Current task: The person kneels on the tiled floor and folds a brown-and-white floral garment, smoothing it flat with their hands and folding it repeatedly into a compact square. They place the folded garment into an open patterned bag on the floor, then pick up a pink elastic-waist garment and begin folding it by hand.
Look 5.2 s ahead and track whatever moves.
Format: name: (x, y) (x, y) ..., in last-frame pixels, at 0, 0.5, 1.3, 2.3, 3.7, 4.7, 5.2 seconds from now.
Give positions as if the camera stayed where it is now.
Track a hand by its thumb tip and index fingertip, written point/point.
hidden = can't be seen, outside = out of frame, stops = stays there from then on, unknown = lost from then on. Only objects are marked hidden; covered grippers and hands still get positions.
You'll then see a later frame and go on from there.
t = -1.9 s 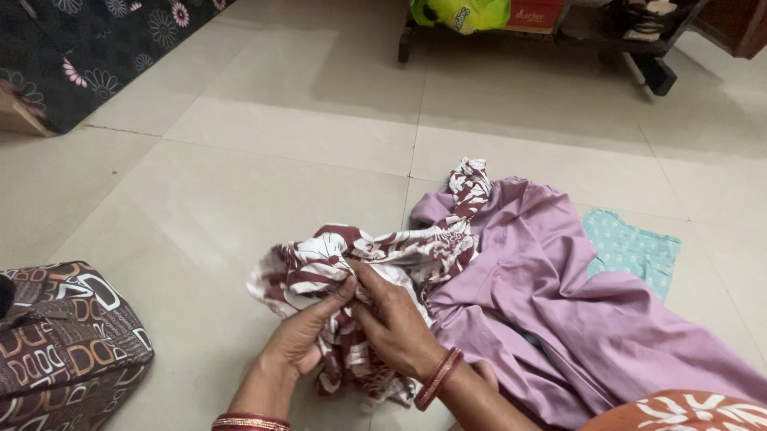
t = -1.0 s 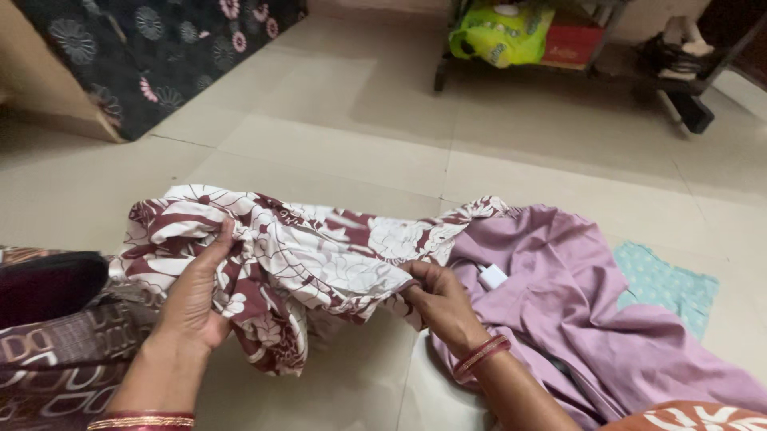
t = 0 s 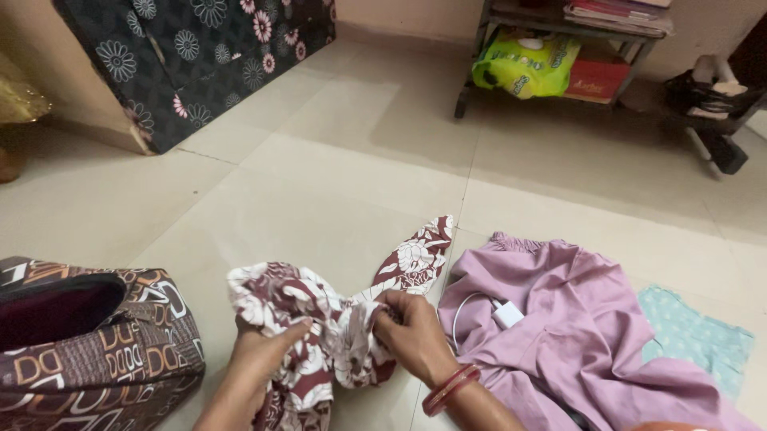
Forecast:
brown-and-white floral garment: (326, 329) (320, 321) (326, 331) (338, 331) (325, 359) (342, 343) (344, 335)
left hand: (311, 319)/(296, 304) (384, 348)/(373, 313) (244, 293)/(257, 281) (245, 302)/(238, 291) (312, 318)/(316, 300) (259, 331)/(256, 302) (223, 320)/(219, 267)
right hand: (376, 311)/(374, 326) (374, 324)/(366, 323) (408, 306)/(413, 300) (465, 261)/(466, 247) (353, 302)/(350, 301) (454, 250)/(449, 253) (463, 250)/(461, 250)

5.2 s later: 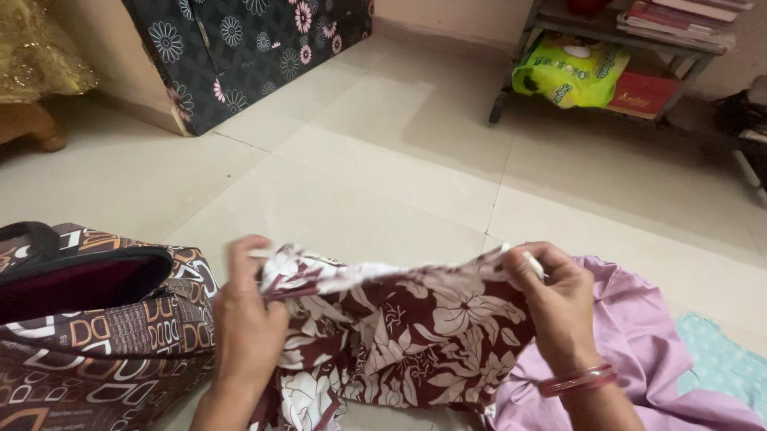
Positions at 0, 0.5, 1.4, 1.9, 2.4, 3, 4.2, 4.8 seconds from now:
brown-and-white floral garment: (383, 329) (370, 319) (383, 161) (364, 249) (378, 278) (373, 287) (362, 285) (382, 283)
left hand: (265, 304)/(264, 252) (223, 282)/(222, 256) (124, 72)/(184, 55) (214, 234)/(214, 187) (219, 255)/(235, 241) (375, 298)/(363, 260) (421, 324)/(427, 302) (355, 336)/(355, 318)
right hand: (509, 255)/(506, 255) (543, 283)/(532, 255) (674, 189)/(642, 139) (547, 238)/(530, 214) (544, 265)/(549, 245) (460, 291)/(449, 292) (434, 299)/(431, 306) (562, 240)/(548, 255)

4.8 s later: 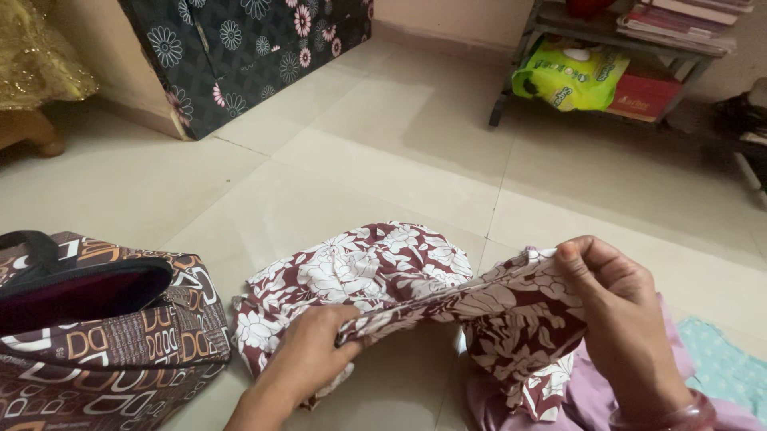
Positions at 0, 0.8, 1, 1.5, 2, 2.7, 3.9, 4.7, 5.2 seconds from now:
brown-and-white floral garment: (383, 293) (388, 302) (390, 308) (388, 303) (388, 306) (389, 307) (374, 303) (372, 303) (372, 320)
left hand: (356, 346)/(356, 327) (317, 310)/(318, 282) (299, 303)/(321, 284) (304, 288)/(314, 278) (281, 306)/(288, 288) (290, 291)/(294, 281) (388, 365)/(406, 343) (406, 390)/(416, 327) outside/(417, 410)
right hand: (568, 250)/(553, 265) (528, 278)/(523, 278) (503, 299)/(506, 295) (512, 285)/(509, 282) (497, 304)/(499, 276) (511, 284)/(505, 296) outside/(421, 424) (399, 373)/(406, 359) (448, 400)/(444, 397)

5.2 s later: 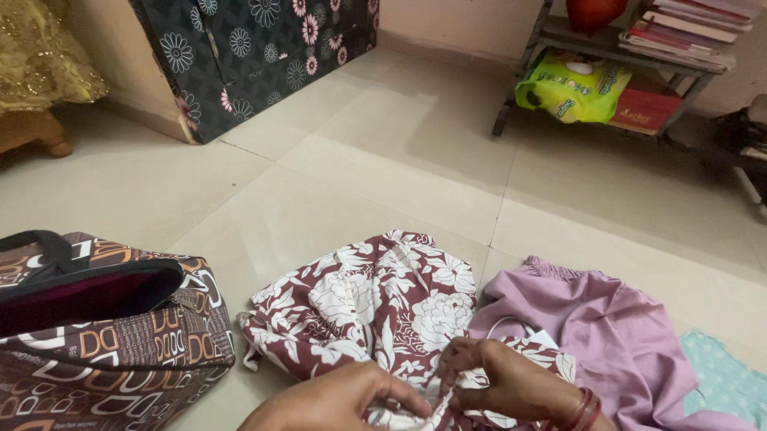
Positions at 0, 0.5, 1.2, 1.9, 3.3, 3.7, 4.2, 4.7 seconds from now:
brown-and-white floral garment: (378, 323) (385, 342) (365, 360) (357, 342) (346, 355) (337, 353) (343, 348) (356, 344)
left hand: outside/(421, 414) outside/(392, 425) (252, 317)/(280, 242) (206, 265)/(201, 218) (236, 279)/(249, 256) (216, 263)/(221, 236) (209, 269)/(217, 257) (233, 278)/(236, 265)
right hand: (452, 404)/(447, 401) outside outside/(425, 428) (497, 316)/(496, 297) (463, 345)/(468, 341) (443, 378)/(437, 360) (507, 312)/(504, 300) (549, 300)/(538, 304)

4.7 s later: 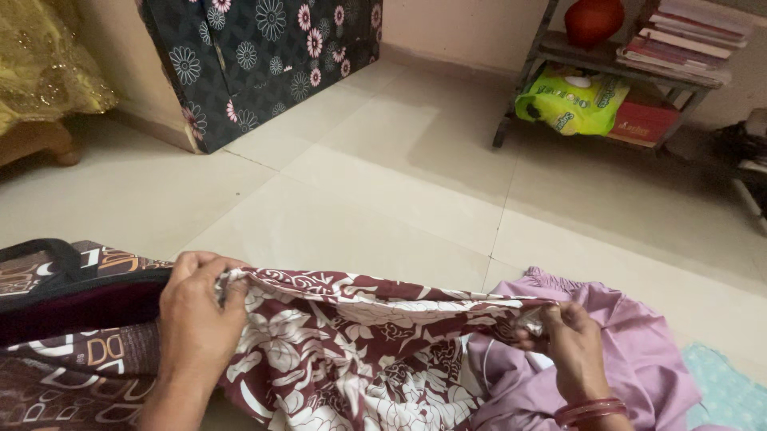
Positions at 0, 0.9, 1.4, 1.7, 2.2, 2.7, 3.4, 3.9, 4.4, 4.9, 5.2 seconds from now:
brown-and-white floral garment: (360, 347) (367, 345) (367, 343) (364, 342) (375, 347) (378, 369) (362, 368) (354, 367) (354, 366) (384, 359) (389, 366)
left hand: (240, 281)/(243, 268) (251, 286)/(245, 274) (252, 269)/(236, 264) (237, 273)/(228, 263) (279, 304)/(288, 295) (288, 339)/(293, 330) (295, 353)/(292, 336) (299, 354)/(296, 338) (302, 349)/(302, 337) (270, 319)/(286, 317) (276, 353)/(286, 350)
right hand: (551, 304)/(540, 308) (580, 284)/(564, 285) (542, 294)/(537, 283) (557, 290)/(555, 288) (602, 279)/(585, 279) (538, 327)/(541, 297) (445, 354)/(453, 338) (414, 379)/(413, 346) (408, 380)/(408, 364) (576, 318)/(567, 314) (551, 332)/(545, 336)

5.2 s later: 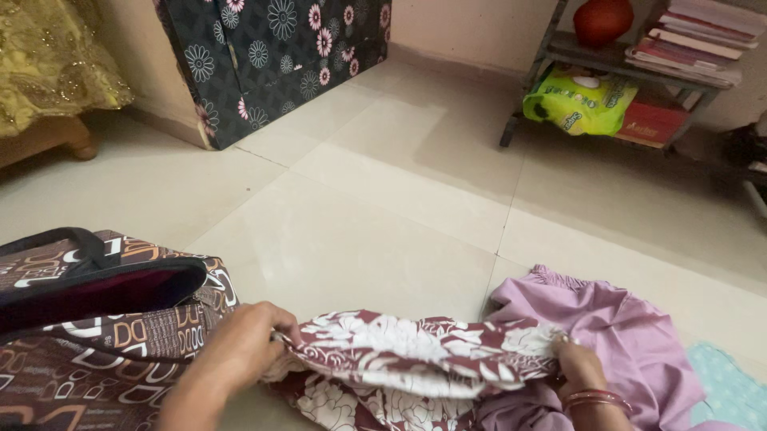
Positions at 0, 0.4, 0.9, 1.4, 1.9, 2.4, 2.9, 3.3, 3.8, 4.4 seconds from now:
brown-and-white floral garment: (395, 365) (384, 365) (375, 367) (375, 366) (388, 364) (393, 366) (385, 367) (372, 358) (369, 363) (385, 271)
left hand: (286, 349)/(296, 346) (286, 362)/(296, 354) (291, 362)/(298, 351) (290, 353)/(296, 342) (297, 345)/(304, 339) (359, 336)/(373, 338) (386, 320)/(368, 321) (400, 351)/(365, 293) (349, 311)/(354, 305) (329, 158)/(344, 149)
right hand: (556, 336)/(550, 340) (505, 334)/(502, 300) (457, 350)/(466, 342) (450, 379)/(462, 375) (473, 328)/(481, 300) (426, 342)/(415, 318) (429, 311)/(429, 284) (449, 293)/(431, 275) (441, 308)/(417, 292) outside/(336, 395)

